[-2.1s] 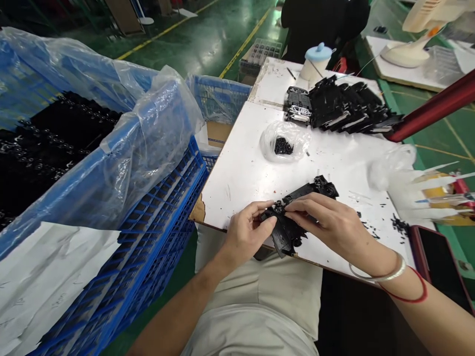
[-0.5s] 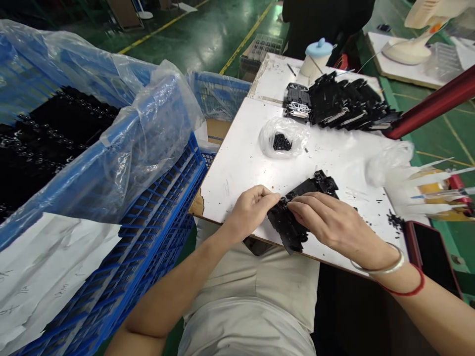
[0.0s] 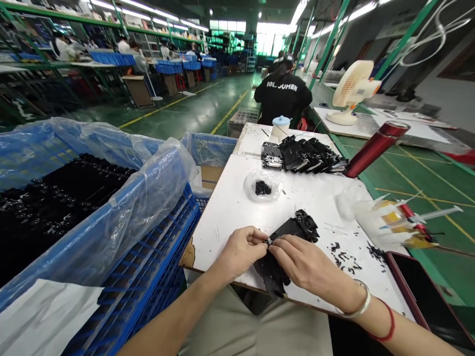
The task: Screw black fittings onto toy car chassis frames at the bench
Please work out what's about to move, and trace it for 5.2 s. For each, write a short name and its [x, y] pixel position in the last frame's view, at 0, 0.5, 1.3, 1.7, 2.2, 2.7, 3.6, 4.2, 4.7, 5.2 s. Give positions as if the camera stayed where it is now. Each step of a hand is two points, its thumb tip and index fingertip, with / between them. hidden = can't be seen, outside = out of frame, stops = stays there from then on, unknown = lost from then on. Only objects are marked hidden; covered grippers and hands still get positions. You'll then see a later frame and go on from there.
black toy car chassis: [288, 242] [286, 243] [288, 247] [291, 254] [300, 253] [313, 253] [221, 230] [220, 217] [221, 215] [222, 213]
black toy car chassis: hidden hidden hidden hidden hidden hidden hidden [293, 151] [295, 149] [310, 205]
left hand: [267, 249]/[268, 240] [268, 252]/[268, 243] [270, 257]/[269, 247] [269, 265]/[265, 256] [271, 272]/[270, 262] [274, 280]/[273, 269] [207, 259]/[195, 234] [206, 241]/[200, 221] [205, 232]/[200, 218] [252, 271]/[262, 266]
right hand: [278, 254]/[276, 261] [278, 256]/[274, 262] [277, 262]/[275, 267] [315, 273]/[310, 267] [305, 330]/[299, 315] [303, 343]/[300, 319] [223, 271]/[223, 266] [302, 158]/[299, 156] [304, 152]/[304, 152] [350, 230]/[352, 236]

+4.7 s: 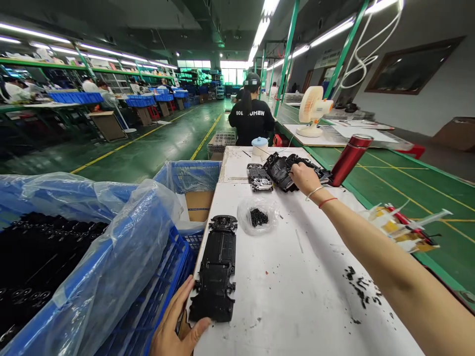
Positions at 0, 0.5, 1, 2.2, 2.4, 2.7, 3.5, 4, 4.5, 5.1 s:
black toy car chassis: [281, 171] [321, 243] [332, 339] [327, 340] [326, 339] [330, 328] [324, 307] [323, 305] stops
syringe with blue tip: [419, 223] [419, 223] [419, 223] [401, 213] [418, 223] [465, 251] outside outside outside outside
left hand: [201, 302]/[192, 277] outside/[283, 337] [305, 353]/outside [303, 352]/outside [303, 352]/outside [307, 336]/[362, 351] [307, 321]/[357, 337] [306, 321]/[364, 343] stops
right hand: [291, 173]/[291, 173] [375, 272]/[377, 275] outside [395, 220]/[390, 224] unknown

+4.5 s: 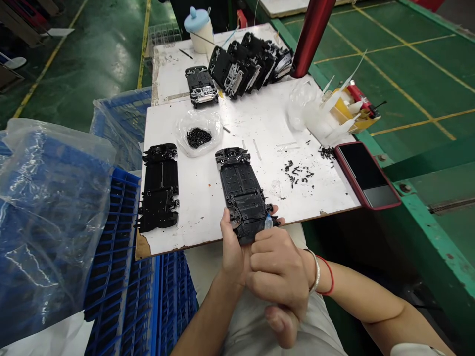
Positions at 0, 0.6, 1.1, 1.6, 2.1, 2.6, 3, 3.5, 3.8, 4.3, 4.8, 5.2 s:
black toy car chassis: [243, 193] [241, 192] [241, 191] [241, 191] [241, 191] [254, 190] [254, 189] [253, 187] [253, 188] stops
syringe with blue tip: [270, 245] [271, 243] [272, 241] [274, 240] [327, 229] [355, 232] [321, 221] [316, 217] [315, 217] [313, 216] [312, 214] [388, 188]
left hand: [230, 208]/[272, 208] [229, 207]/[272, 208] [228, 206]/[272, 206] [230, 207]/[271, 208] [230, 205]/[263, 202] [242, 203]/[265, 198] [248, 203]/[269, 198] [247, 203]/[268, 196] [248, 203]/[268, 197] [249, 203]/[268, 197] [247, 203]/[269, 196] [247, 202]/[261, 194]
right hand: [264, 315]/[270, 297] [266, 310]/[267, 294] [276, 307]/[268, 292] [278, 299]/[269, 289] [356, 247]/[304, 244] outside/[411, 255] [384, 203]/[351, 228] [365, 197]/[335, 221] [362, 196]/[334, 221] [362, 193]/[331, 218] [357, 192]/[333, 218] outside/[449, 188]

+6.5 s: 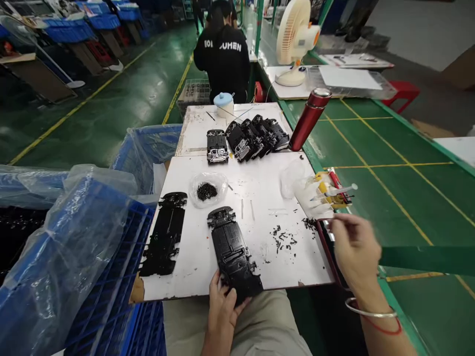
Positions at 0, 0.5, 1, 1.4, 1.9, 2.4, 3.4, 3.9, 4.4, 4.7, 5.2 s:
black toy car chassis: [232, 252] [231, 245] [227, 243] [228, 240] [228, 240] [228, 240] [228, 240] [228, 240] [232, 251] [230, 263] [228, 267]
left hand: [230, 281]/[219, 267] [231, 297]/[216, 261] [222, 289]/[213, 259] [227, 287]/[216, 257] [228, 292]/[218, 262] [224, 296]/[215, 266] [233, 339]/[241, 336] [225, 311]/[230, 307] [241, 286]/[247, 285] [251, 287]/[255, 284] [252, 291]/[256, 289]
right hand: [335, 219]/[335, 213] [297, 242]/[292, 240] [299, 233]/[295, 232] [286, 235]/[284, 236] [287, 233]/[283, 238] [284, 232]/[282, 234] [238, 338]/[241, 319] [250, 284]/[249, 275] [255, 293]/[256, 287] [262, 302]/[261, 292] [264, 301]/[264, 294]

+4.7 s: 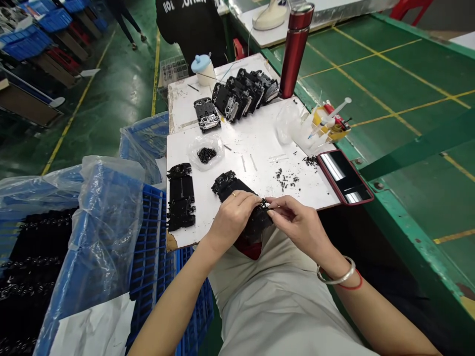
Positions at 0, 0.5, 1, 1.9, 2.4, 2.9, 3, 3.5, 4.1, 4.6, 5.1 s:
black toy car chassis: [240, 201] [239, 204] [238, 206] [238, 206] [240, 209] [240, 214] [241, 213] [241, 204] [242, 209] [241, 224] [231, 224]
left hand: [258, 203]/[262, 202] [259, 204]/[263, 205] [258, 204]/[260, 207] [255, 207]/[262, 207] [247, 209]/[254, 196] [248, 249]/[238, 229] [257, 249]/[240, 229] [262, 257]/[243, 234] [253, 259]/[240, 233] [237, 264]/[235, 238] [220, 257]/[221, 240]
right hand: [270, 213]/[269, 209] [272, 212]/[271, 209] [270, 213]/[270, 210] [270, 214]/[269, 212] [272, 215]/[273, 215] [270, 226]/[272, 225] [270, 229]/[272, 228] [277, 237]/[276, 233] [280, 221]/[277, 216] [206, 157]/[205, 159] [195, 155]/[200, 154]

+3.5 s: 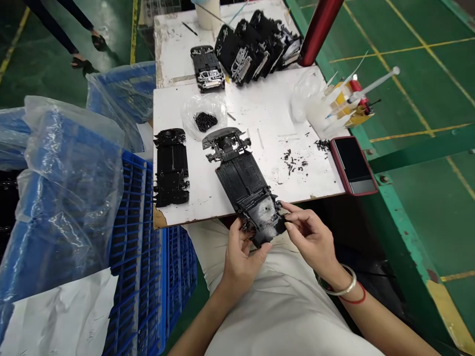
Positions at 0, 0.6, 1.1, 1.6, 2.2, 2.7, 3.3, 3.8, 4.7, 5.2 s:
black toy car chassis: [244, 184] [244, 190] [240, 207] [227, 206] [228, 203] [224, 195] [224, 195] [222, 196] [228, 195] [229, 195]
left hand: [267, 243]/[246, 216] [259, 244]/[243, 216] [242, 250]/[236, 220] [222, 241]/[221, 221] [214, 230]/[214, 211] [212, 218]/[208, 197] [216, 220]/[209, 197] [215, 221]/[209, 198] [213, 209]/[217, 201] [217, 212]/[218, 203]
right hand: [286, 223]/[286, 219] [294, 206]/[290, 200] [206, 122]/[205, 125] [192, 118]/[198, 119] [191, 117]/[201, 116] [218, 194]/[217, 194] [214, 203]/[211, 203] [214, 203]/[213, 204] [221, 207]/[219, 210] [221, 213]/[225, 217]

